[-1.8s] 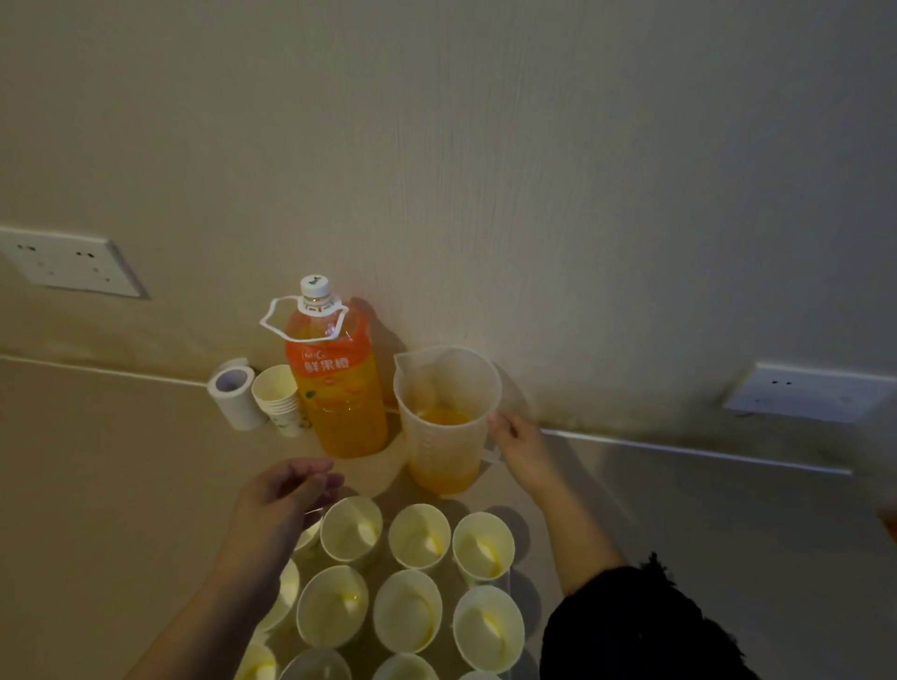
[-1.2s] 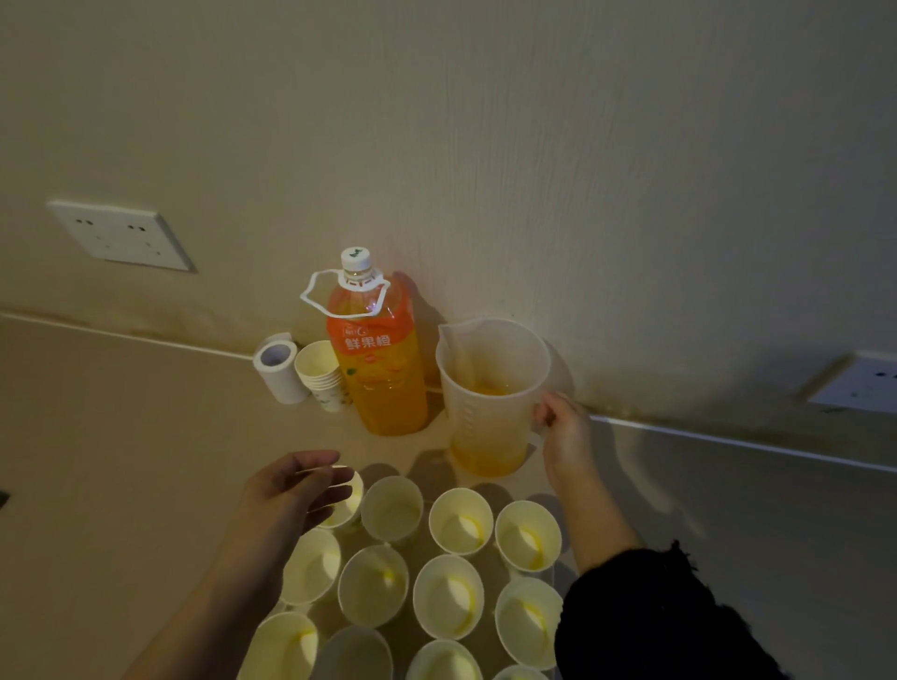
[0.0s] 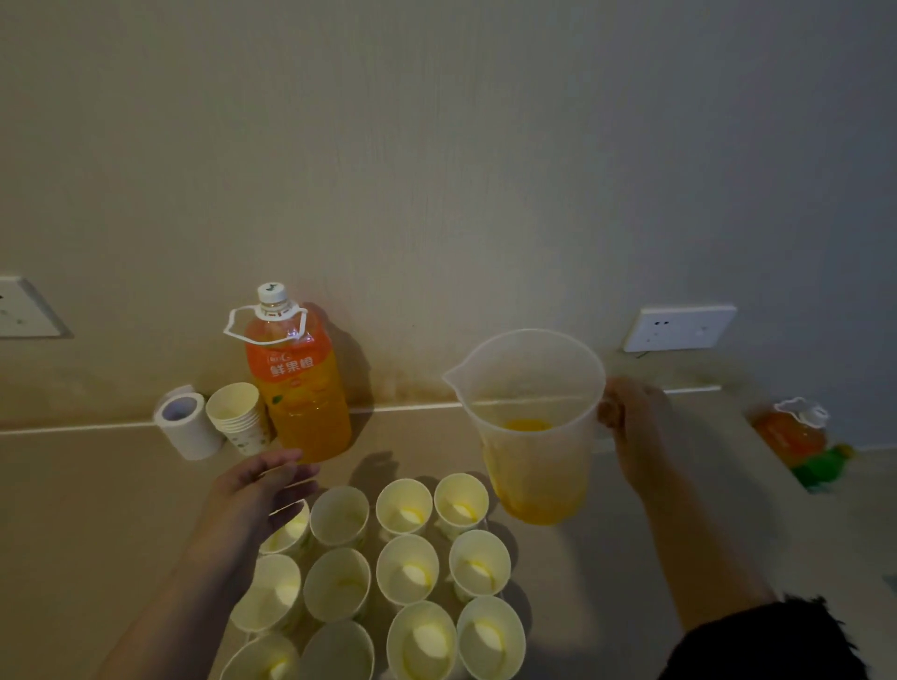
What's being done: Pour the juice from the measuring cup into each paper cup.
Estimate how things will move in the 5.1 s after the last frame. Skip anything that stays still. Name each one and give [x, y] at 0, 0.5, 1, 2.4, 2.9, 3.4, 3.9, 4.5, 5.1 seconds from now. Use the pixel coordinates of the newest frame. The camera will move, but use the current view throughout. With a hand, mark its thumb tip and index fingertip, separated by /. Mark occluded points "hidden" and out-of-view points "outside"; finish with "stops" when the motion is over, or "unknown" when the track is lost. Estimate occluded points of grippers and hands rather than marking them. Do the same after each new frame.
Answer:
translucent plastic measuring jug: [534, 426] [554, 463] [562, 485] [551, 496] [546, 496] [556, 492] stops
left hand: [294, 467]/[308, 453] [293, 484]/[304, 473] [281, 499]/[294, 488] [257, 523]/[270, 510] [266, 522]/[280, 509] [268, 524]/[281, 513] [276, 521]/[289, 511] [308, 504]/[323, 493] [320, 501]/[334, 489]
right hand: [604, 391]/[621, 408] [609, 423]/[622, 444] [599, 449]/[611, 469] [562, 452]/[595, 474] [553, 451]/[584, 471] [557, 445]/[577, 469] stops

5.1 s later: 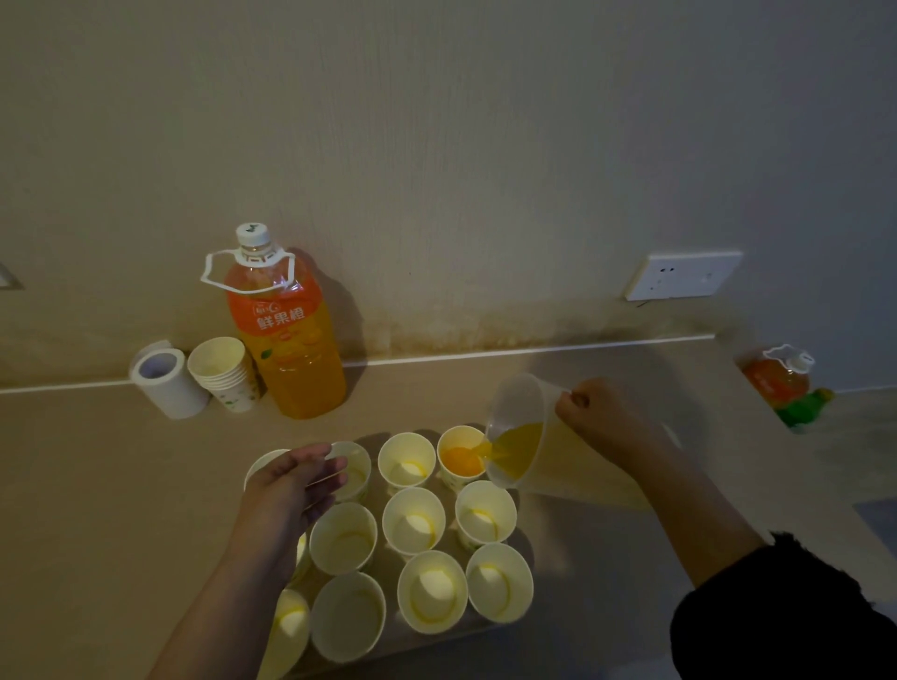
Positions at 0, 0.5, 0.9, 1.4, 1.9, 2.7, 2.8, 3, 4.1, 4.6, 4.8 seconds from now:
translucent plastic measuring jug: [566, 446] [568, 444] [570, 445] [565, 441] [568, 441] [554, 442] [543, 431] [526, 407] [527, 359] [519, 366] [513, 372]
left hand: [322, 458]/[336, 445] [325, 463]/[337, 452] [322, 466]/[336, 452] [320, 463]/[333, 452] [329, 456]/[344, 446] [316, 477]/[331, 462] [304, 478]/[319, 465] [308, 477]/[318, 464] [385, 439]/[378, 448] [379, 432]/[377, 430] [365, 420]/[365, 411]
right hand: [561, 397]/[584, 421] [564, 398]/[588, 421] [562, 396]/[586, 421] [563, 395]/[585, 418] [593, 392]/[609, 419] [587, 386]/[608, 421] [571, 373]/[594, 407] [549, 352]/[573, 373] [575, 323]/[578, 336] [558, 330]/[574, 342] [545, 333]/[564, 345]

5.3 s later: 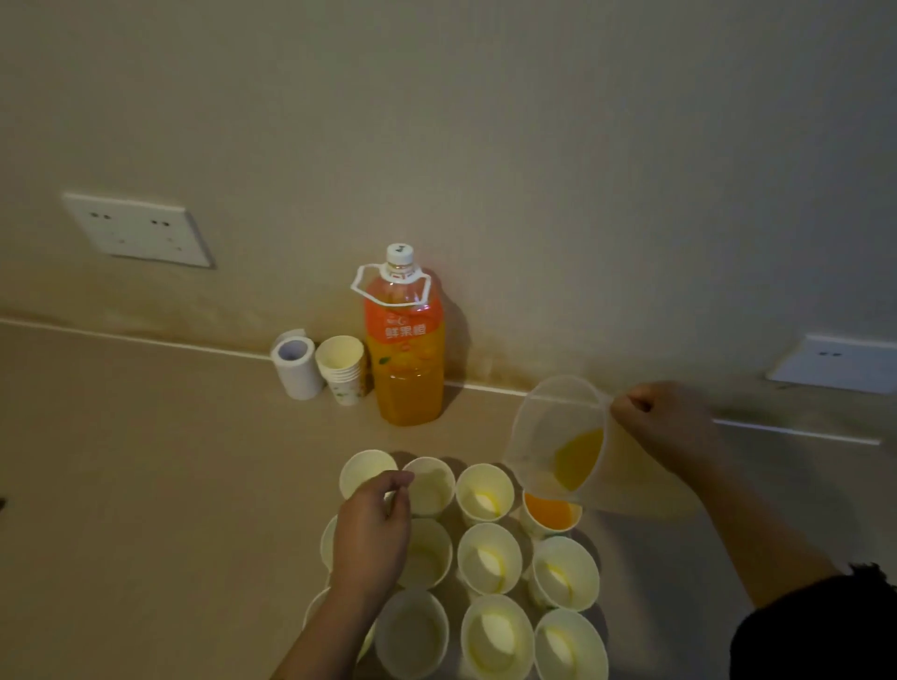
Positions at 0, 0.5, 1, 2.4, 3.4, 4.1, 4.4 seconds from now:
left hand: [402, 484]/[414, 472] [390, 500]/[408, 496] [386, 521]/[404, 519] stops
right hand: [616, 405]/[648, 421] [594, 414]/[631, 435] [583, 416]/[614, 435] [587, 412]/[599, 441] [596, 422]/[621, 438] [587, 416]/[606, 443] [588, 415]/[612, 436]

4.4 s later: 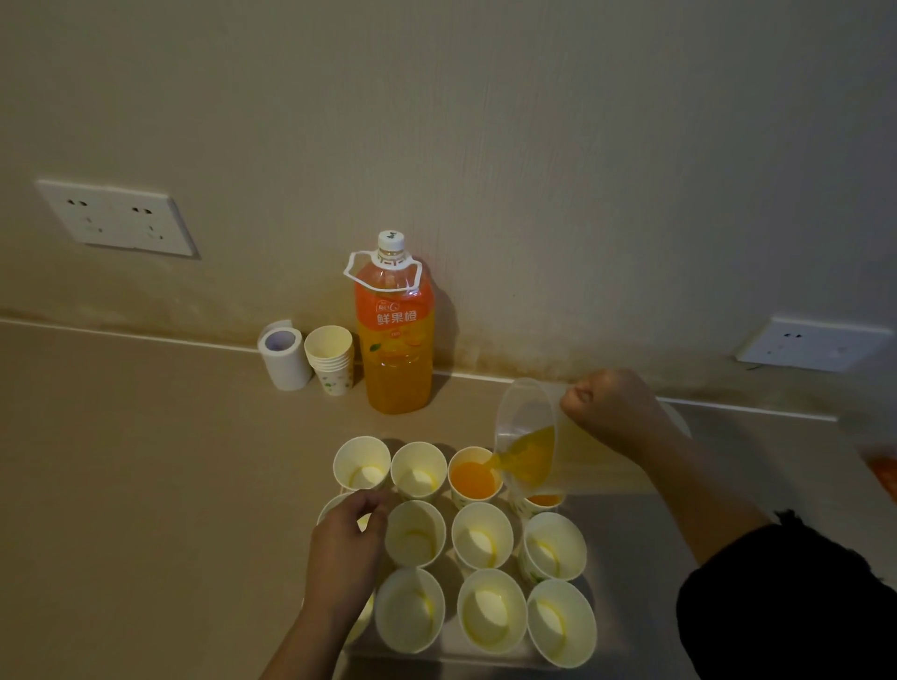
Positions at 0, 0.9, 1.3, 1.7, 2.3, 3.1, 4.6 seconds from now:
translucent plastic measuring jug: [579, 439] [573, 439] [577, 435] [544, 400] [485, 399] [490, 409] [493, 406]
left hand: [384, 499]/[401, 498] [385, 501]/[401, 499] [383, 491]/[400, 485] [375, 482]/[394, 476] [339, 491]/[352, 477] [333, 494]/[345, 480] [326, 498]/[338, 486]
right hand: [574, 393]/[597, 411] [577, 392]/[596, 413] [593, 381]/[624, 398] [564, 347]/[598, 358] [495, 353]/[517, 361] [471, 365]/[504, 381] [471, 362]/[502, 380]

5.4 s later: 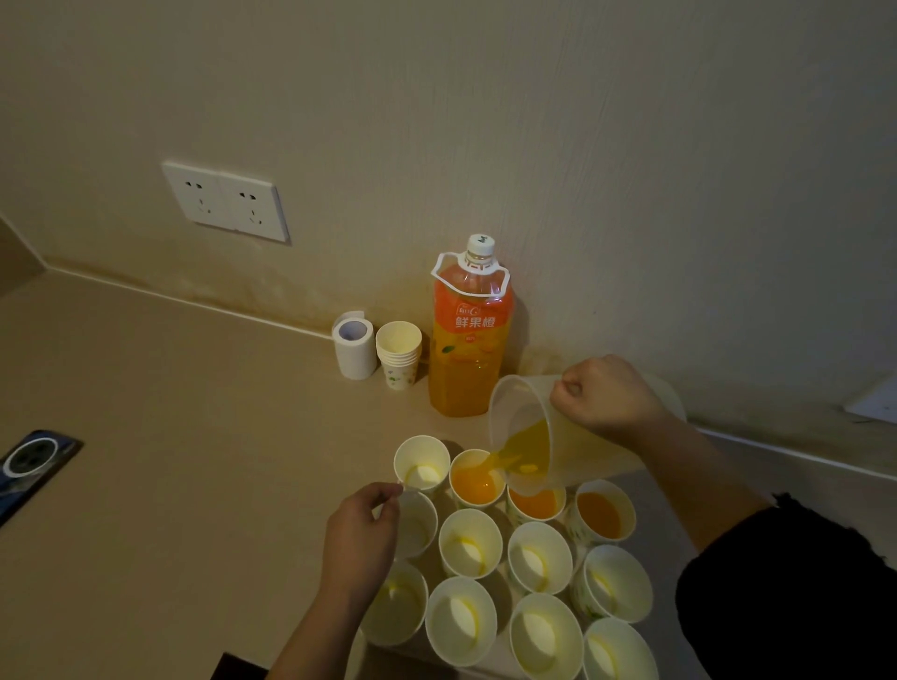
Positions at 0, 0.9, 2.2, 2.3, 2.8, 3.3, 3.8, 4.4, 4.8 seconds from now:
translucent plastic measuring jug: [573, 429] [574, 434] [550, 384] [547, 383] [535, 385] [500, 394] [486, 405] stops
left hand: [389, 495]/[401, 485] [388, 498]/[402, 490] [388, 445]/[390, 453] [386, 444]/[388, 451] [388, 447]/[387, 461] [333, 450]/[364, 458] [312, 463]/[356, 457] [322, 457]/[364, 452] [333, 452]/[370, 451]
right hand: [557, 385]/[589, 403] [562, 392]/[591, 409] [588, 343]/[616, 364] [586, 342]/[614, 361] [565, 341]/[596, 363] [512, 347]/[534, 369] [479, 353]/[504, 380] [463, 353]/[490, 382] [465, 356]/[490, 384]

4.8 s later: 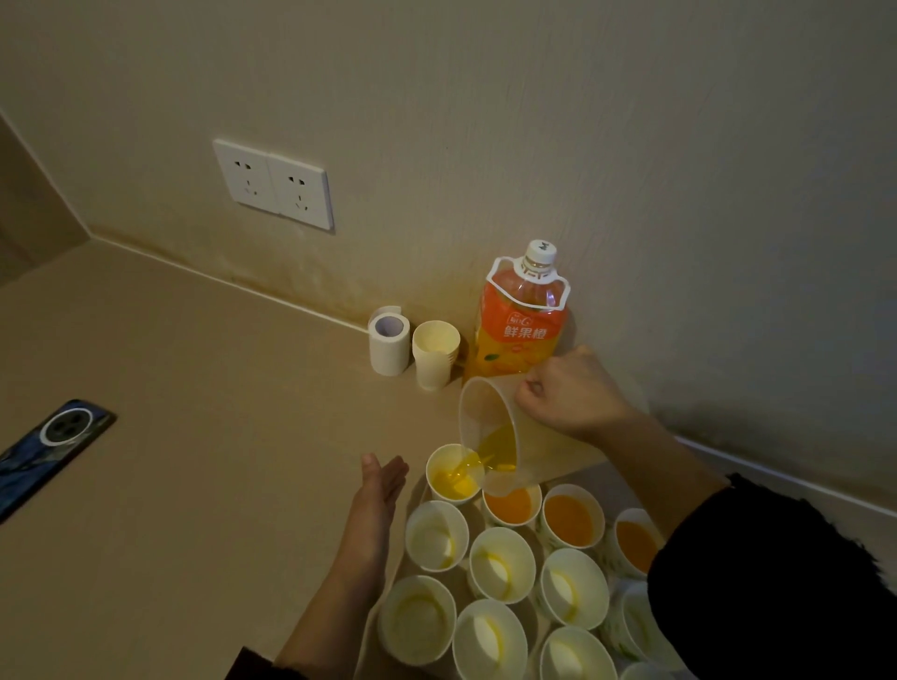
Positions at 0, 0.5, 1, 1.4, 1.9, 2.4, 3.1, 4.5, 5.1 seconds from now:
translucent plastic measuring jug: [538, 428] [539, 428] [540, 428] [540, 427] [540, 427] [538, 430] [540, 431] [556, 409] [612, 445]
left hand: [368, 456]/[403, 456] [373, 459]/[411, 461] [378, 460]/[412, 465] [376, 463]/[410, 468] [378, 464]/[414, 468] [379, 464]/[413, 468] [379, 462]/[413, 470] [391, 437]/[429, 440] [402, 447]/[432, 442]
right hand: [515, 369]/[541, 402] [515, 368]/[542, 403] [516, 369]/[542, 403] [512, 370]/[536, 405] [511, 369]/[537, 402] [508, 373]/[533, 407] [507, 374]/[526, 405] [576, 351]/[602, 390] [628, 381]/[660, 415]

